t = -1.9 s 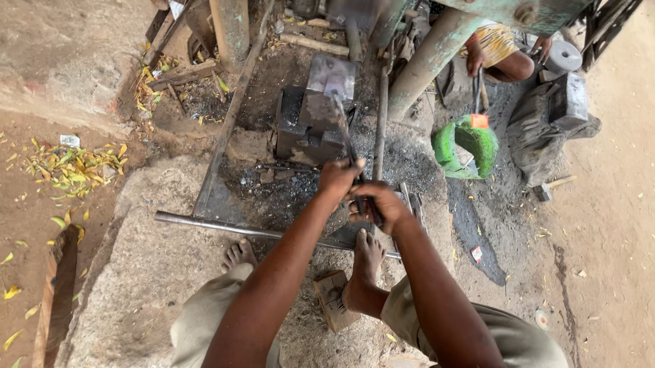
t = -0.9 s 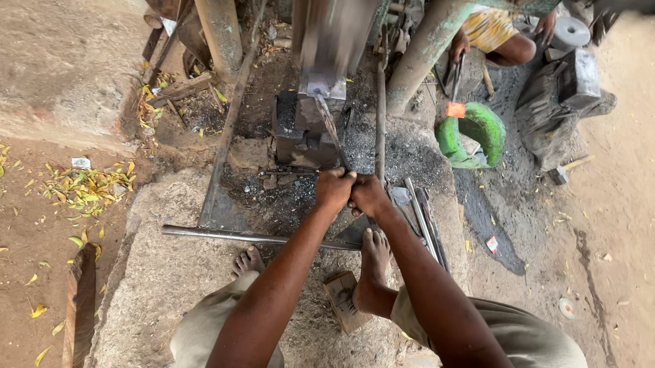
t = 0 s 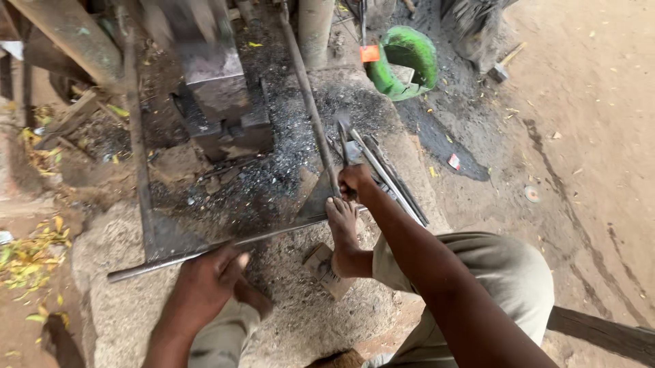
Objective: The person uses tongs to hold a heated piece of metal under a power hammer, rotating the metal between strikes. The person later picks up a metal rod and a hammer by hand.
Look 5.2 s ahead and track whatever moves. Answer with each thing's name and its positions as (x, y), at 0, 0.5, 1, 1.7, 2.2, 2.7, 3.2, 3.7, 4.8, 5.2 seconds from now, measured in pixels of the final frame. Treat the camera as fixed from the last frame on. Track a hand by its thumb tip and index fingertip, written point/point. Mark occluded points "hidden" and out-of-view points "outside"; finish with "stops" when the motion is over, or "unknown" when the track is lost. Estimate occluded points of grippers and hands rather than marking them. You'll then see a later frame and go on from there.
long iron tongs: (346, 158) (351, 159) (360, 125) (349, 124) (290, 139) (283, 137) (281, 129) (274, 145) (275, 146) (282, 141)
glowing red-hot metal piece: (369, 53) (369, 53) (369, 53) (326, 50) (139, 130) (161, 129) (143, 130) (76, 157) (109, 147) (147, 139)
left hand: (257, 258)/(255, 240) (235, 280)/(231, 243) (214, 314)/(213, 289) (244, 269)/(244, 247) (289, 257)/(296, 241) (285, 251)/(291, 238) stops
right hand: (341, 178)/(342, 182) (352, 176)/(349, 174) (360, 154)/(357, 155) (345, 157)/(344, 153) (305, 187)/(305, 185) (303, 187)/(300, 166) (309, 176)/(305, 167) (300, 196)/(291, 184) (291, 195)/(287, 190) (298, 191)/(293, 182)

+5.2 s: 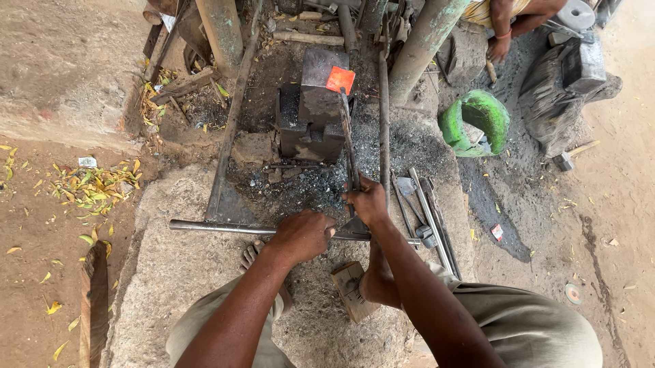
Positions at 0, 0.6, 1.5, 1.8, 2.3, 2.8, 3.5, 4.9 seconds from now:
long iron tongs: (349, 145) (350, 145) (363, 118) (359, 120) (353, 116) (355, 117) (362, 122) (353, 134)
glowing red-hot metal piece: (341, 80) (327, 81) (329, 62) (320, 69) (320, 68) (324, 67) (333, 68) (339, 74)
left hand: (327, 237)/(333, 231) (327, 237)/(335, 229) (350, 150)/(352, 155) (370, 145)/(377, 149) (372, 149)/(377, 146) (373, 151)/(381, 150) (374, 156)/(381, 154) (367, 167)/(362, 169)
right hand: (349, 193)/(347, 184) (355, 194)/(351, 180) (381, 169)/(384, 128) (372, 171)/(380, 130) (369, 165)/(376, 131) (373, 164)/(373, 132) (372, 167)/(379, 136) (357, 189)/(356, 181)

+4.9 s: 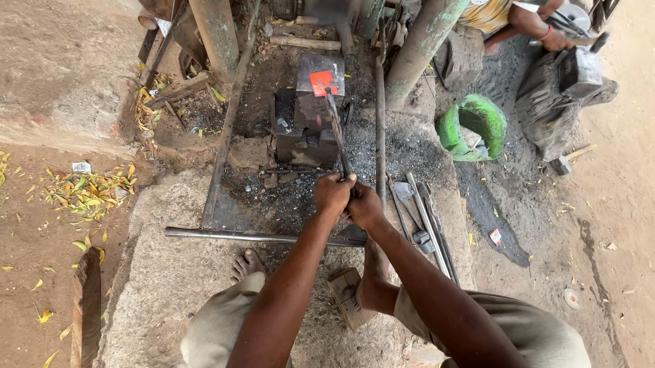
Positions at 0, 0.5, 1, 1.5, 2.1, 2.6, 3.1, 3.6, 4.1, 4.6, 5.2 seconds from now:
left hand: (354, 177)/(349, 178) (343, 163)/(352, 174) (337, 161)/(357, 165) (335, 163)/(357, 170) (343, 165)/(355, 170) (356, 173)/(350, 168) (355, 179)/(356, 186) (354, 176)/(356, 186) (351, 177)/(352, 183) (357, 173)/(365, 174) (358, 172)/(368, 175)
right hand: (345, 198)/(344, 190) (354, 189)/(350, 199) (352, 182)/(344, 194) (348, 185)/(342, 198) (351, 178)/(342, 193) (351, 192)/(347, 198) (349, 187)/(341, 190) (347, 188)/(340, 190) (344, 186)/(336, 184) (358, 186)/(365, 153) (361, 184)/(371, 154)

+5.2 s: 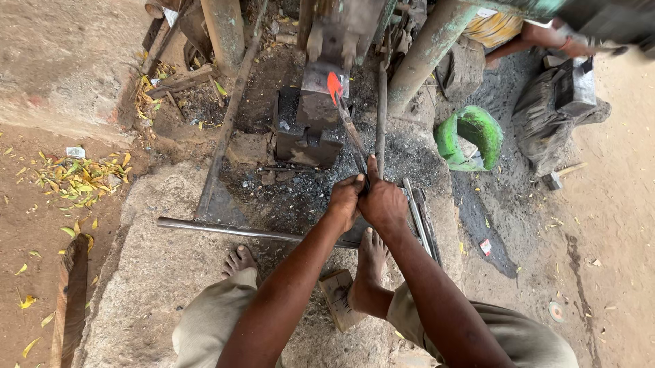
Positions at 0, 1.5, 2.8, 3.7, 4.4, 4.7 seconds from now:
long iron tongs: (354, 141) (348, 147) (347, 154) (342, 150) stops
left hand: (361, 176)/(370, 179) (360, 180)/(358, 182) (342, 175)/(362, 175) (355, 178)/(355, 180) (355, 183)/(358, 185) (352, 185)/(352, 182)
right hand: (363, 188)/(374, 159) (355, 192)/(347, 187) (355, 190)/(352, 201) (343, 213)/(343, 211) (351, 199)/(351, 166) (347, 199)/(347, 168)

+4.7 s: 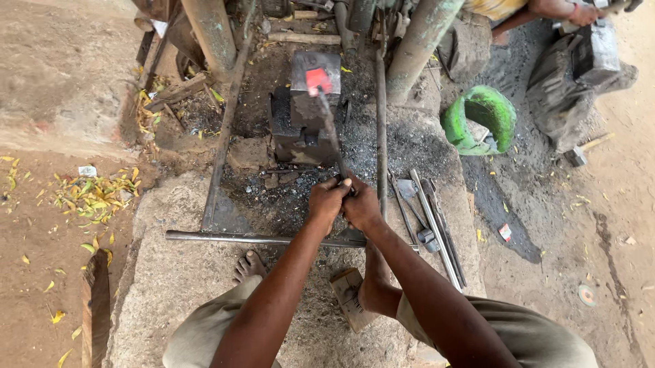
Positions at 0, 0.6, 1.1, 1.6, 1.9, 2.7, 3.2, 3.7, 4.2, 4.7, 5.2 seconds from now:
left hand: (348, 181)/(349, 178) (354, 179)/(355, 179) (344, 174)/(351, 178) (333, 160)/(359, 170) (334, 164)/(356, 168) (336, 170)/(357, 170) (341, 169)/(354, 173) (352, 177)/(347, 180) (345, 180)/(348, 186) (353, 182)/(356, 187) (351, 181)/(353, 186)
right hand: (343, 197)/(342, 165) (348, 191)/(346, 163) (347, 190)/(347, 198) (348, 183)/(340, 189) (349, 185)/(341, 191) (352, 189)/(347, 196) (351, 192)/(341, 201) (342, 194)/(339, 186) (343, 186)/(338, 188) (352, 187)/(343, 183) (347, 194)/(339, 186)

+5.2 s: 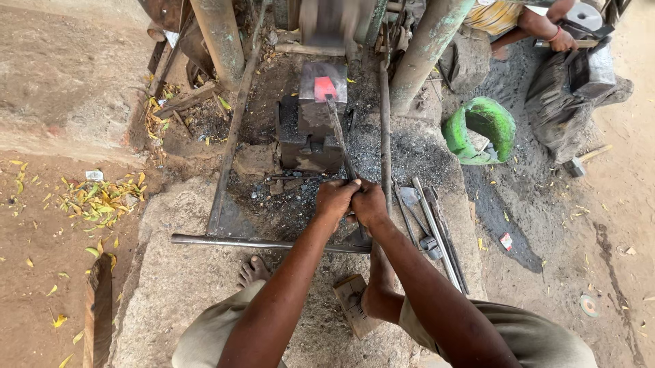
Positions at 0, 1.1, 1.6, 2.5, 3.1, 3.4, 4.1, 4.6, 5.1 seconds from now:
long iron tongs: (342, 146) (346, 146) (342, 148) (339, 155) (332, 154) (332, 147) (337, 140) (327, 145) (336, 140)
glowing red-hot metal piece: (324, 89) (322, 87) (319, 92) (311, 105) (307, 99) (312, 91) (326, 89) (311, 88) (322, 85)
left hand: (357, 182)/(359, 187) (345, 165)/(357, 170) (339, 166)/(360, 166) (343, 172)/(362, 181) (353, 172)/(355, 173) (356, 175)/(353, 186) (351, 177)/(353, 178) (346, 187)/(347, 192) (357, 182)/(356, 179)
right hand: (353, 194)/(345, 187) (357, 178)/(353, 186) (355, 182)/(352, 190) (355, 187)/(361, 184) (350, 201)/(347, 208) (349, 208)/(344, 199) (342, 190)/(341, 194) (338, 199)/(336, 202) (357, 194)/(351, 194)

